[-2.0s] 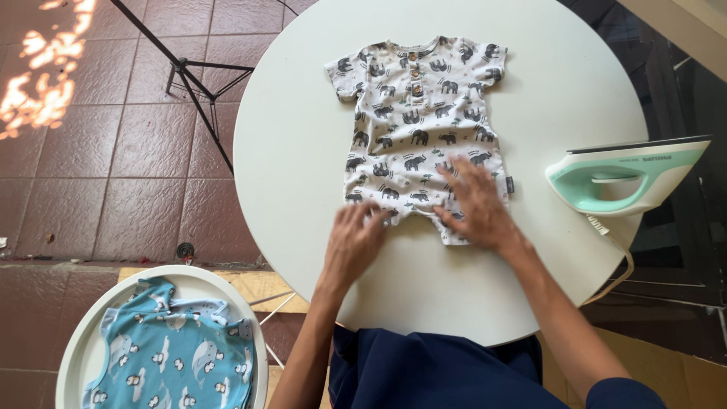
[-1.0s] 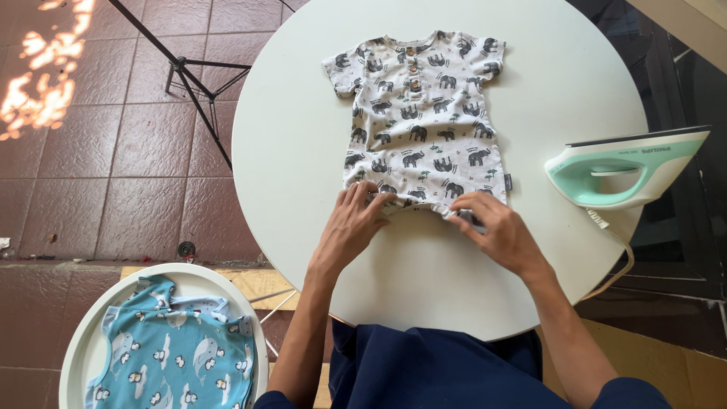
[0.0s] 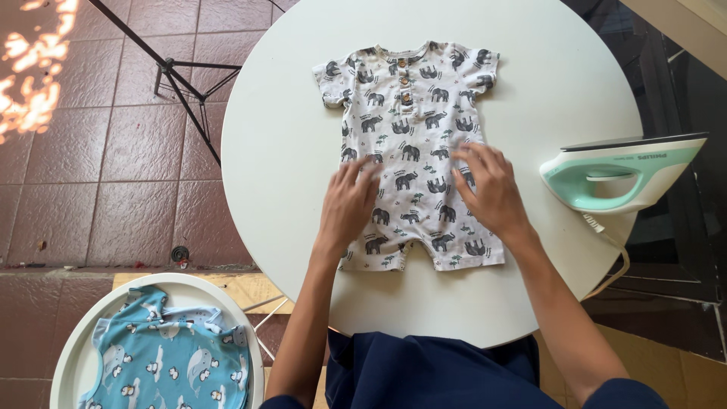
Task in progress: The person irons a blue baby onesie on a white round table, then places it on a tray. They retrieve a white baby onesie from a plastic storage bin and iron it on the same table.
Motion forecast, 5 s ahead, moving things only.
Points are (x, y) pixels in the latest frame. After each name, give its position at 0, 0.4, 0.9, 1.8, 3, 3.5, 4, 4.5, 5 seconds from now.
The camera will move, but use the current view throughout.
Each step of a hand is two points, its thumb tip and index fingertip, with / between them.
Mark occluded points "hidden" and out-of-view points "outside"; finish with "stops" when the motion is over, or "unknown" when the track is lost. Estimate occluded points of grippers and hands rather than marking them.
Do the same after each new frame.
white elephant-print baby onesie: (411, 155) (412, 160) (416, 187) (416, 193) (416, 197) (416, 193) (416, 196) (417, 187) (418, 170)
left hand: (377, 183)/(375, 171) (379, 175)/(356, 141) (376, 207)/(351, 175) (381, 173)/(354, 142) (353, 143)/(329, 119) (380, 116)/(365, 87) (377, 119)/(361, 87) (379, 134)/(365, 105) (393, 121)/(377, 93)
right hand: (456, 176)/(457, 158) (446, 166)/(461, 131) (454, 200)/(470, 161) (440, 167)/(452, 131) (365, 122)/(365, 95) (421, 103)/(437, 71) (441, 103)/(457, 70) (436, 122)/(442, 91) (430, 114)/(440, 82)

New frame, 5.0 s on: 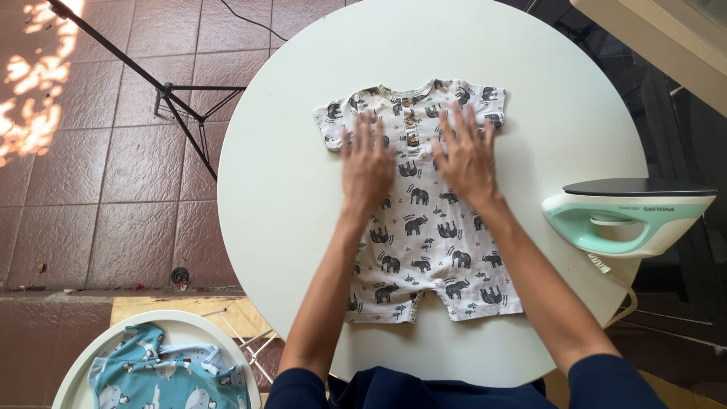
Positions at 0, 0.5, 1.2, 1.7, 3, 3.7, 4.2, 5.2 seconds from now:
white elephant-print baby onesie: (420, 198) (421, 194) (416, 189) (419, 187) (419, 193) (420, 167) stops
left hand: (395, 147)/(379, 119) (392, 177)/(382, 144) (402, 197)/(396, 165) (371, 200)/(360, 168) (373, 231)/(357, 200) (387, 179)/(375, 148) (408, 230)/(396, 193) (423, 224)/(414, 188)
right hand: (433, 141)/(444, 109) (420, 173)/(428, 135) (415, 190)/(420, 157) (461, 186)/(477, 148) (468, 218)/(486, 182) (450, 172)/(464, 135) (430, 220)/(435, 184) (433, 221)/(436, 185)

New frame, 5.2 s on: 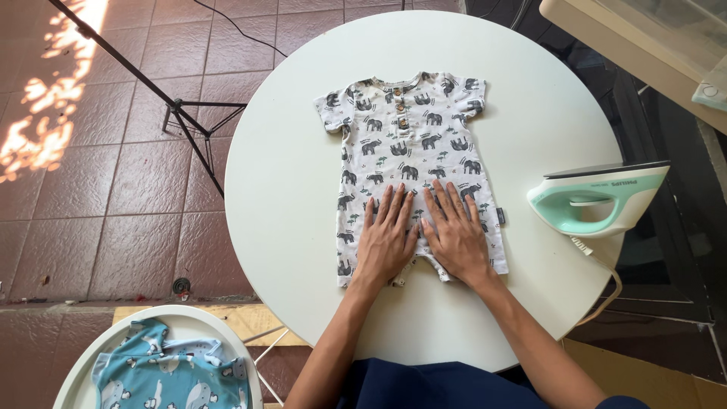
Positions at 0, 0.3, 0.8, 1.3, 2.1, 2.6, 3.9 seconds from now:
left hand: (416, 225)/(407, 192) (414, 225)/(406, 190) (413, 226)/(407, 197) (416, 272)/(413, 253) (414, 236)/(411, 221) (397, 250)/(390, 217) (416, 221)/(407, 187)
right hand: (425, 223)/(428, 189) (447, 223)/(452, 189) (422, 235)/(426, 201) (429, 280)/(423, 255) (425, 242)/(424, 222) (426, 237)/(420, 205) (451, 211)/(462, 175)

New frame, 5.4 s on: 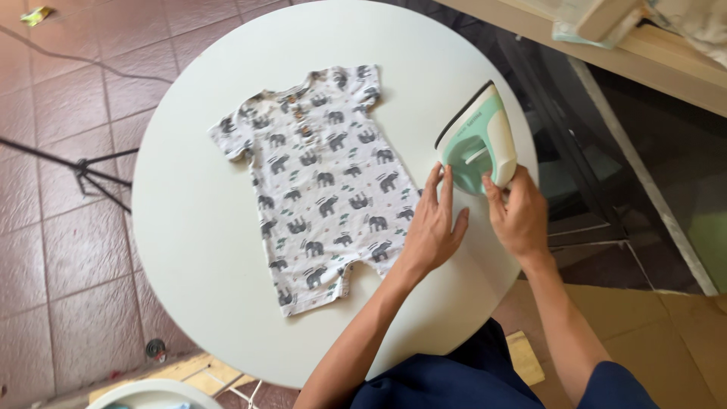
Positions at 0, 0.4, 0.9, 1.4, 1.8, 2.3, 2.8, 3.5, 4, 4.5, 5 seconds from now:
mint and white iron: (479, 145) (422, 154) (381, 185) (379, 182) (378, 192) (383, 176) (377, 189) (378, 177) (378, 178) (396, 211) (379, 170)
left hand: (466, 212)/(444, 166) (431, 235)/(418, 194) (351, 210)/(338, 183) (350, 213)/(336, 183) (346, 209)/(332, 184) (345, 210)/(329, 183) (338, 208)/(327, 183) (336, 208)/(323, 183) unknown
right hand: (483, 177)/(497, 171) (440, 175)/(455, 149) (379, 177)/(377, 144) (384, 173)/(380, 139) (384, 191)/(364, 157) (386, 167)/(385, 133) (384, 188)/(363, 155) (380, 170)/(374, 136) (381, 172)/(376, 137) (405, 212)/(400, 173) (382, 161)/(379, 128)

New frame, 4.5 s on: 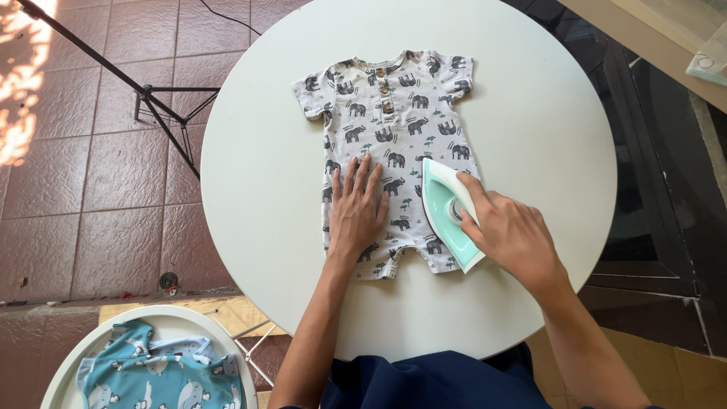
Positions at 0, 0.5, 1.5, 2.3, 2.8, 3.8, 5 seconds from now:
mint and white iron: (454, 211) (442, 164) (429, 172) (409, 205) (381, 177) (379, 193) (390, 216)
left hand: (384, 194)/(377, 165) (384, 194)/(375, 164) (343, 188)/(334, 158) (330, 191)/(325, 159) stops
right hand: (464, 214)/(466, 173) (448, 156)/(452, 119) (436, 166)/(433, 129) (423, 205)/(397, 170) (386, 173)/(378, 133) (381, 189)/(368, 152) (409, 218)/(385, 174)

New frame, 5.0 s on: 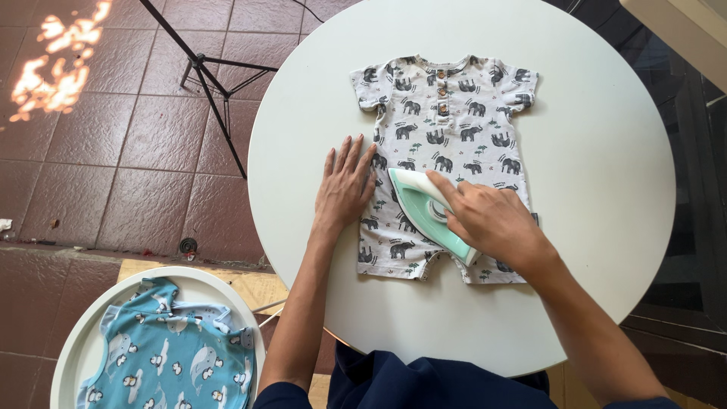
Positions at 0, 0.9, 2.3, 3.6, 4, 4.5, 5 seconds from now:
mint and white iron: (434, 212) (428, 179) (428, 164) (438, 186) (427, 169) (427, 197) (432, 203)
right hand: (453, 217)/(435, 170) (444, 183)/(433, 137) (438, 165)/(435, 123) (445, 189)/(439, 146) (436, 173)/(431, 128) (447, 202)/(419, 163) (441, 205)/(427, 164)

